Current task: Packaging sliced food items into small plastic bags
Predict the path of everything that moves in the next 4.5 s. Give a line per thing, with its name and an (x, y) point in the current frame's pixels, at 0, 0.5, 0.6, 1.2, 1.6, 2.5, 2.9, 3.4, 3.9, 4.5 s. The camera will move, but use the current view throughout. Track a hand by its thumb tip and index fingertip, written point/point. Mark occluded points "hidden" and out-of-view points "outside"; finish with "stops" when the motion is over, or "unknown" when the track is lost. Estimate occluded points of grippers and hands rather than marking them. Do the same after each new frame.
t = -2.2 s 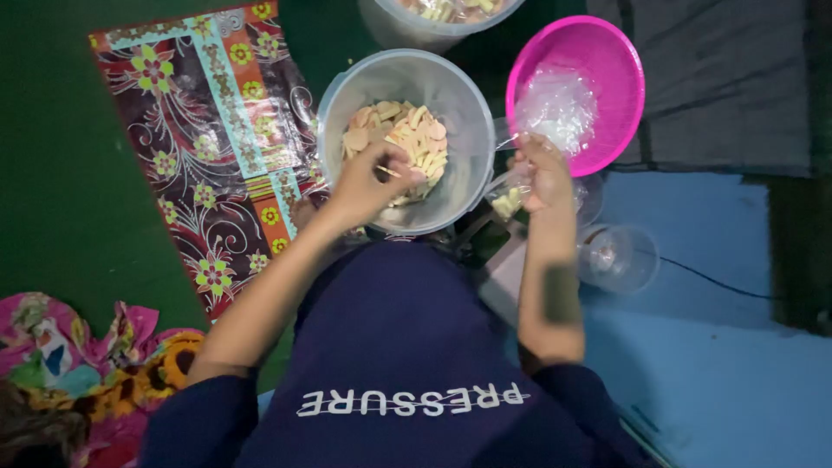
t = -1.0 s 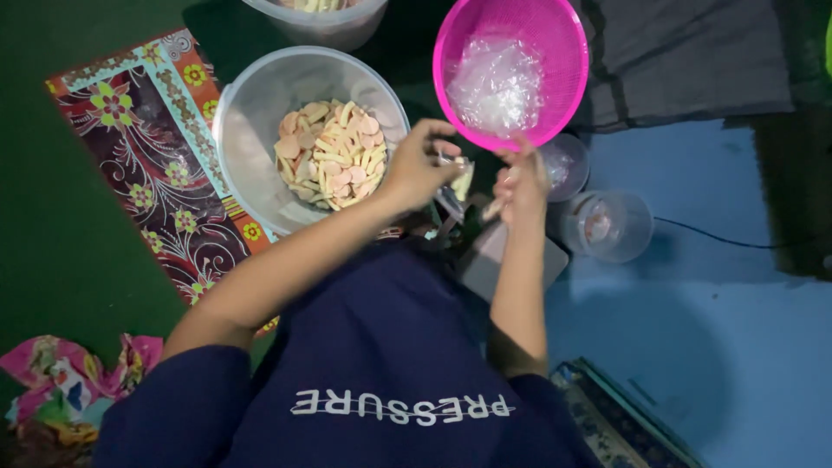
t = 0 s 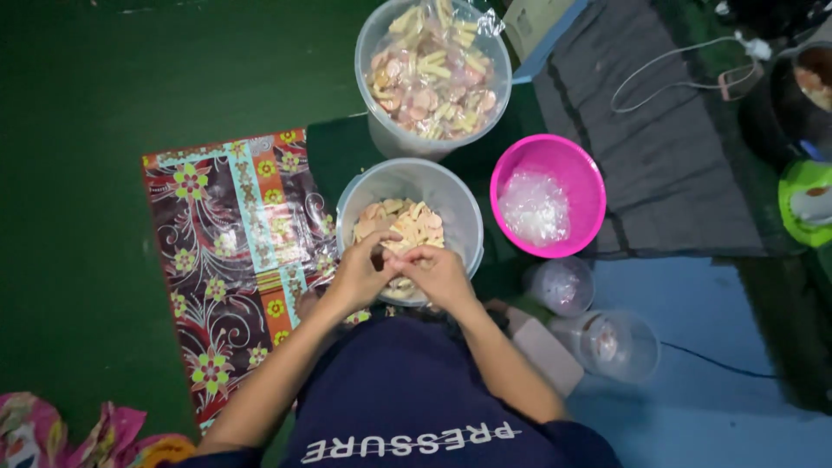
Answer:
small clear bag of yellow food sticks: (400, 260) (397, 247) (402, 244) (424, 246) (434, 215) (537, 218) hidden hidden hidden hidden
small clear bag of pink slices: hidden hidden hidden (449, 301) (479, 284) (532, 253) (519, 287) (528, 274) (486, 277) (412, 269)
small clear bag of pink slices: hidden hidden hidden hidden hidden (547, 243) (539, 268) (557, 290) hidden hidden
left hand: (399, 266)/(404, 237) (381, 257)/(386, 248) (386, 247)/(387, 242) (399, 246)/(393, 225) (378, 231)/(368, 216) (388, 248)/(383, 236) (494, 292)/(496, 266) (519, 284)/(517, 271) (488, 278)/(489, 272) (413, 262)/(406, 266)
right hand: (396, 264)/(400, 258) (399, 255)/(413, 251) (407, 253)/(432, 219) (439, 242)/(430, 238) (449, 217)/(453, 207) (568, 215)/(547, 227) (555, 261)/(546, 259) (573, 280)/(572, 280) (486, 277)/(487, 274) (420, 258)/(421, 256)

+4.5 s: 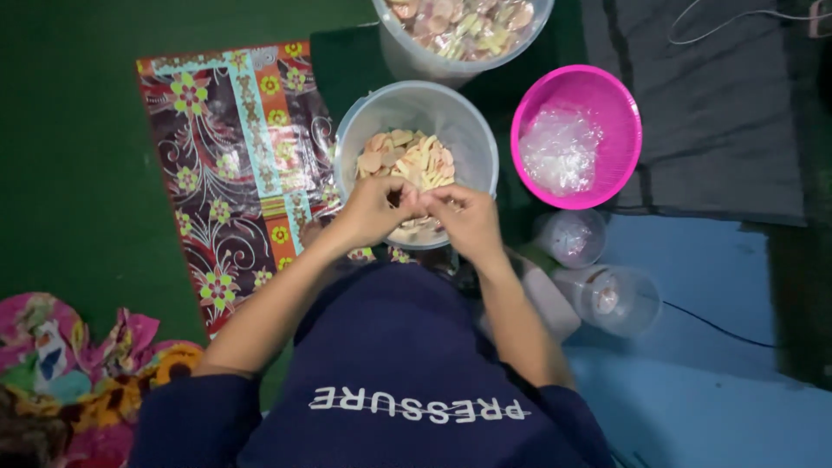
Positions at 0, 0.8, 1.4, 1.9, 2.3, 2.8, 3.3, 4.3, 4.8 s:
small clear bag of pink slices: (419, 208) (423, 176) (476, 161) (560, 164) hidden hidden hidden hidden hidden
small clear bag of pink slices: hidden (460, 217) (515, 204) (549, 196) (508, 203) (446, 178) (430, 195) (430, 169) (447, 162)
left hand: (420, 201)/(413, 205) (405, 181)/(391, 160) (381, 173)/(373, 153) (395, 188)/(387, 175) (468, 219)/(460, 185) (440, 181)/(420, 159) (422, 196)/(419, 197) (412, 182)/(413, 175) (396, 179)/(398, 167)
right hand: (428, 197)/(430, 195) (451, 176)/(451, 173) (483, 150)/(483, 141) (574, 161)/(560, 173) (529, 181)/(523, 173) (469, 190)/(472, 185) (436, 187)/(467, 189) (447, 180)/(445, 172) (457, 169)/(464, 163)

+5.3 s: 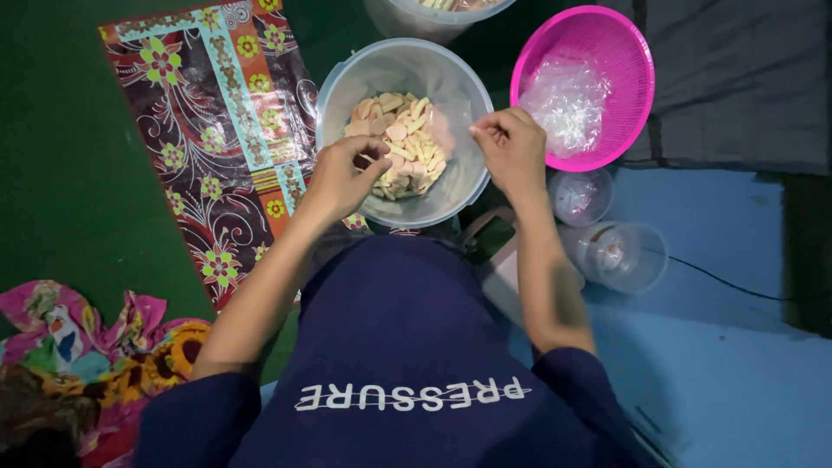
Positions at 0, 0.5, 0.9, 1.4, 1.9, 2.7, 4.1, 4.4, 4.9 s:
small clear bag of pink slices: (455, 130) (579, 116) (556, 105) hidden hidden hidden hidden hidden hidden
small clear bag of sliced food: hidden hidden hidden outside outside (397, 155) (453, 160) (437, 139) (555, 91)
left hand: (387, 162)/(387, 151) (397, 159)/(394, 145) (423, 164)/(420, 151) outside outside (383, 185)/(380, 176) (437, 167)/(418, 168) (403, 152)/(401, 142) (392, 169)/(387, 160)
right hand: (472, 130)/(478, 126) (569, 125)/(598, 102) (533, 123)/(540, 104) (560, 165)/(568, 144) (553, 205)/(557, 187) (422, 167)/(441, 148) (476, 172)/(482, 156) (451, 152)/(468, 144) (564, 110)/(574, 91)

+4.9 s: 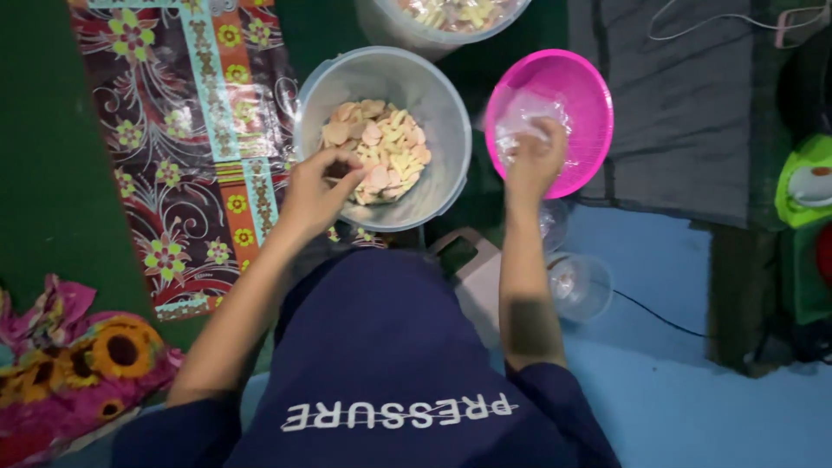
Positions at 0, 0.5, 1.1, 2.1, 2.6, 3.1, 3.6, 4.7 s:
small clear bag of yellow food sticks: hidden hidden outside (385, 201) (406, 200) (421, 187) (422, 142) (536, 132)
left hand: (362, 171)/(359, 162) (408, 150)/(401, 143) outside (378, 191)/(380, 178) (411, 197)/(406, 198) (403, 188)/(403, 182) (397, 146)/(395, 143) (368, 158)/(362, 150)
right hand: (529, 137)/(539, 121) (525, 153)/(522, 136) (512, 243)/(513, 234) (391, 190)/(390, 184) (411, 193)/(414, 188) (432, 186)/(436, 189) (443, 147)/(440, 142) (543, 147)/(545, 148)

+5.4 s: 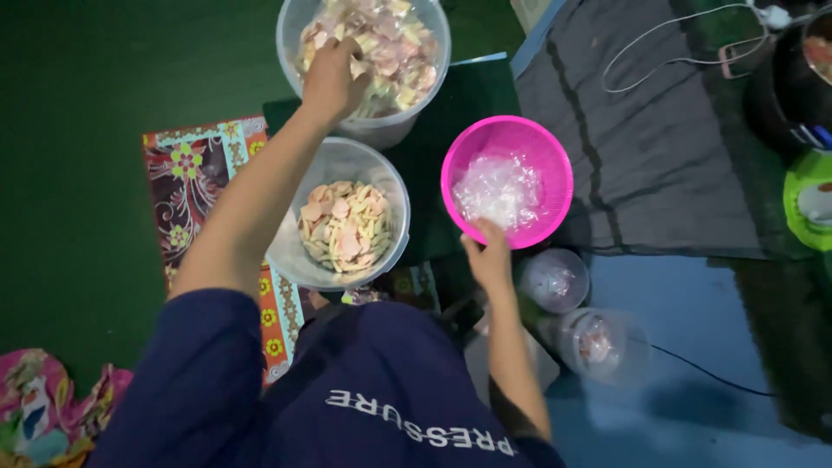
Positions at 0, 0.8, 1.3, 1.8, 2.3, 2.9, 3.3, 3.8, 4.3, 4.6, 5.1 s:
small clear bag of yellow food sticks: (360, 62) (342, 156) (305, 261) (321, 250) (324, 232) (336, 213) (447, 180) (485, 191) hidden hidden hidden
small clear bag of sliced food: hidden hidden hidden hidden hidden hidden hidden hidden (352, 39) (358, 26) (338, 218)
left hand: (367, 76)/(358, 60) (313, 148)/(314, 152) (305, 259)/(306, 254) (310, 255)/(305, 257) (304, 237)/(294, 236) (279, 232)/(272, 216) (279, 244)/(274, 229) (297, 239)/(291, 226) (349, 79)/(352, 52) (347, 37)/(352, 39) (317, 211)/(323, 208)
right hand: (466, 238)/(473, 222) (384, 217)/(409, 177) (302, 254)/(302, 247) (332, 249)/(335, 248) (343, 226)/(346, 211) (358, 213)/(356, 208) (466, 191)/(484, 186) (473, 206)/(482, 190) (451, 261)/(450, 255) (450, 283)/(448, 279) (356, 243)/(359, 231)

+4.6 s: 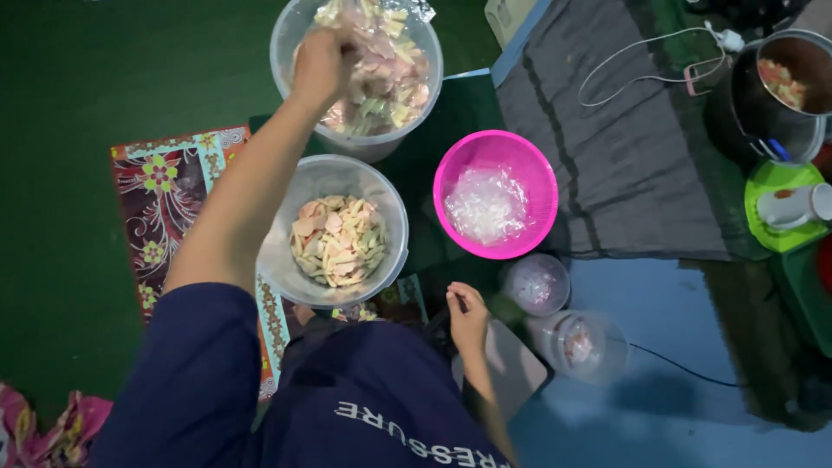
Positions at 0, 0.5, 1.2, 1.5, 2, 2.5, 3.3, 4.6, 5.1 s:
small clear bag of sliced food: (361, 45) (344, 233) (328, 277) (353, 271) (360, 242) (369, 216) (492, 213) hidden hidden
small clear bag of sliced food: hidden hidden hidden hidden hidden hidden hidden (352, 78) (330, 261)
left hand: (350, 56)/(355, 58) (323, 227)/(328, 224) (321, 272)/(317, 267) (334, 267)/(332, 259) (308, 264)/(301, 254) (292, 281)/(282, 273) (306, 278)/(296, 272) (335, 85)/(334, 88) (316, 270)/(308, 248)
right hand: (450, 294)/(448, 290) (362, 259)/(364, 246) (334, 282)/(339, 284) (362, 260)/(377, 239) (380, 242)/(381, 230) (372, 216)/(378, 210) (492, 220)/(512, 213) (449, 294)/(455, 280) (346, 260)/(348, 246)

